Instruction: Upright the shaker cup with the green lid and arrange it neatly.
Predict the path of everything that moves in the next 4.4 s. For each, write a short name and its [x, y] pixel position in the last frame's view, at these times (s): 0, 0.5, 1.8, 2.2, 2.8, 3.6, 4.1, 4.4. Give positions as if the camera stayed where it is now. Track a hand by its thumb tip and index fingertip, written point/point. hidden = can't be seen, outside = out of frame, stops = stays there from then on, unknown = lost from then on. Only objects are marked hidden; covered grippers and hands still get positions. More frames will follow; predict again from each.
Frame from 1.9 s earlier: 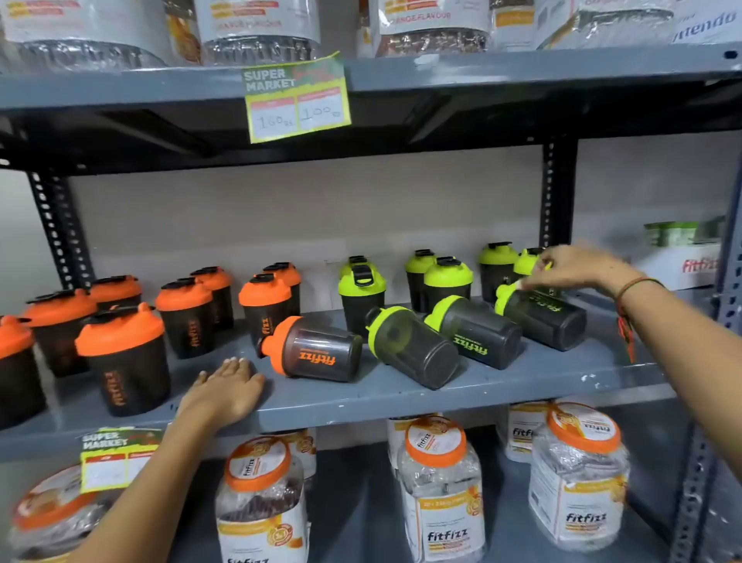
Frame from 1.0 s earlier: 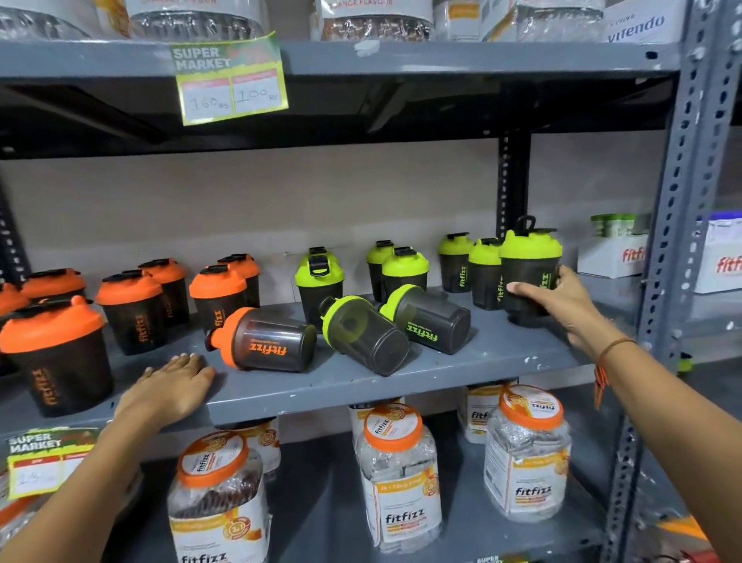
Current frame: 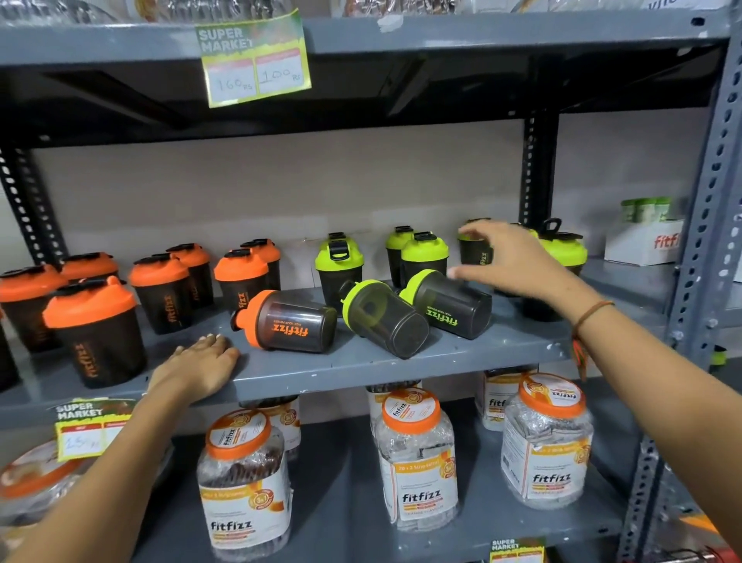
green-lidded shaker cup: [448, 304] [443, 303] [461, 287] stops
green-lidded shaker cup: [385, 318] [385, 318] [385, 318] [385, 318] [375, 295] [367, 302] stops
left hand: [233, 348]/[225, 338] [236, 351]/[227, 340] [232, 348]/[226, 340] [233, 349]/[228, 349] [233, 349]/[230, 345] [232, 348]/[230, 348] [225, 353]/[223, 355] [206, 365]/[205, 359]
right hand: [448, 271]/[460, 232] [429, 317]/[442, 294] [478, 259]/[496, 235] [351, 290]/[377, 248] [351, 303]/[385, 253] [356, 314]/[381, 275] [365, 309]/[407, 279] [266, 313]/[277, 274]

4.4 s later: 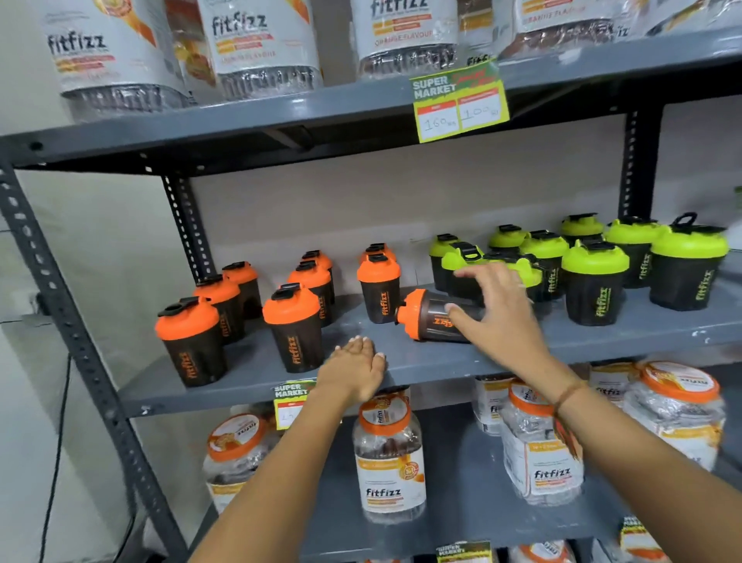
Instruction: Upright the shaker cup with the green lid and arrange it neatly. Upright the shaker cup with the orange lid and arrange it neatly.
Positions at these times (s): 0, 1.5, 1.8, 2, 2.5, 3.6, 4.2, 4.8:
orange-lidded shaker cup: [438, 317] [397, 309] [396, 309] [397, 310] [393, 311] stops
orange-lidded shaker cup: [191, 341] [191, 341] [191, 341] [191, 341] [191, 341] [190, 341] [206, 335] [207, 334]
left hand: [379, 354]/[367, 349] [375, 356]/[364, 344] [375, 355]/[369, 352] [344, 359]/[332, 344] [320, 354]/[279, 340] [213, 354]/[173, 362] [217, 364]/[181, 355] [215, 360]/[182, 357]
right hand: [453, 308]/[458, 276] [377, 321]/[407, 285] [376, 324]/[407, 283] [382, 334]/[409, 287] [382, 340]/[400, 305] [384, 311]/[429, 279] [288, 360]/[339, 315] [279, 351]/[320, 331]

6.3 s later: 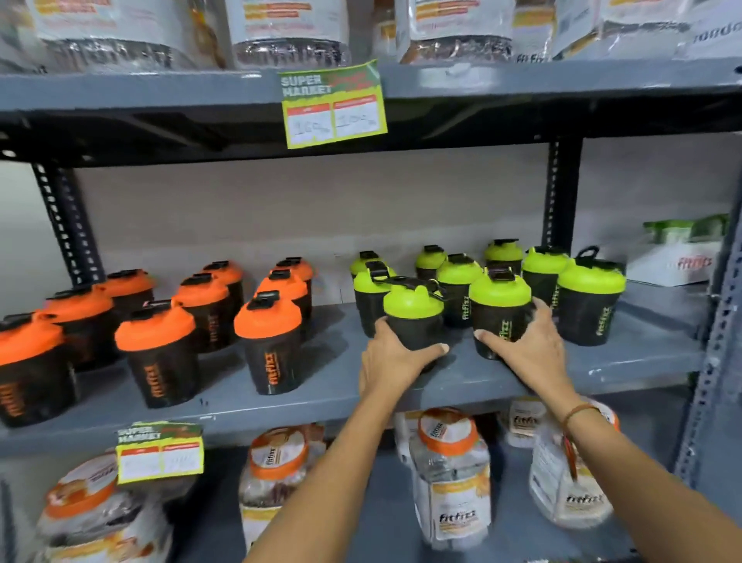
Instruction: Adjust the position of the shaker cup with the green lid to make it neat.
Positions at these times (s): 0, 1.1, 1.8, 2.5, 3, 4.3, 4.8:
green-lidded shaker cup: [414, 322] [396, 332] [390, 331] [390, 330] [388, 332] [393, 334] [395, 334]
left hand: [451, 344]/[393, 326] [435, 348]/[371, 331] [418, 353]/[370, 329] [431, 348]/[358, 314] [431, 350]/[355, 317] [421, 356]/[385, 334] [416, 348]/[361, 334]
right hand: [476, 333]/[532, 303] [478, 344]/[507, 322] [479, 346]/[506, 321] [476, 346]/[506, 324] [475, 346]/[506, 321] [479, 348]/[510, 324] [491, 341]/[522, 304]

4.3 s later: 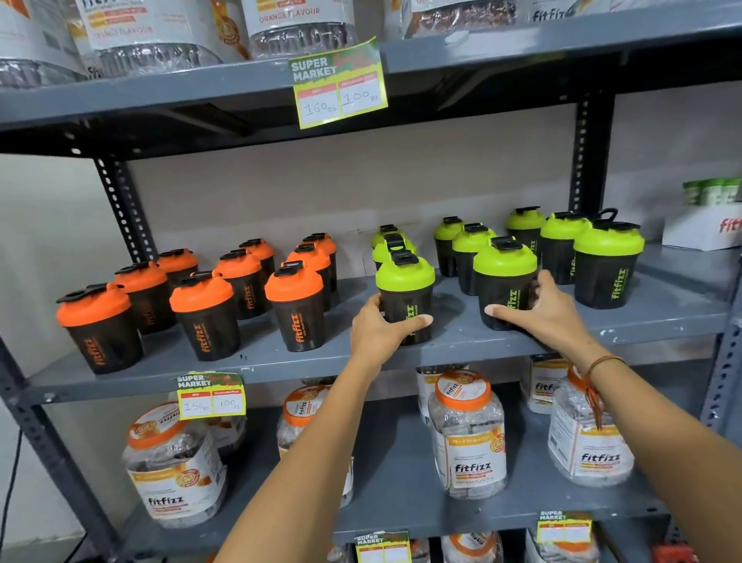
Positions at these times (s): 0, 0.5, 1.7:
left hand: [431, 316]/[399, 298] [423, 306]/[374, 294] [549, 312]/[497, 302]
right hand: [487, 309]/[521, 287] [499, 302]/[533, 268] [593, 296]/[624, 270]

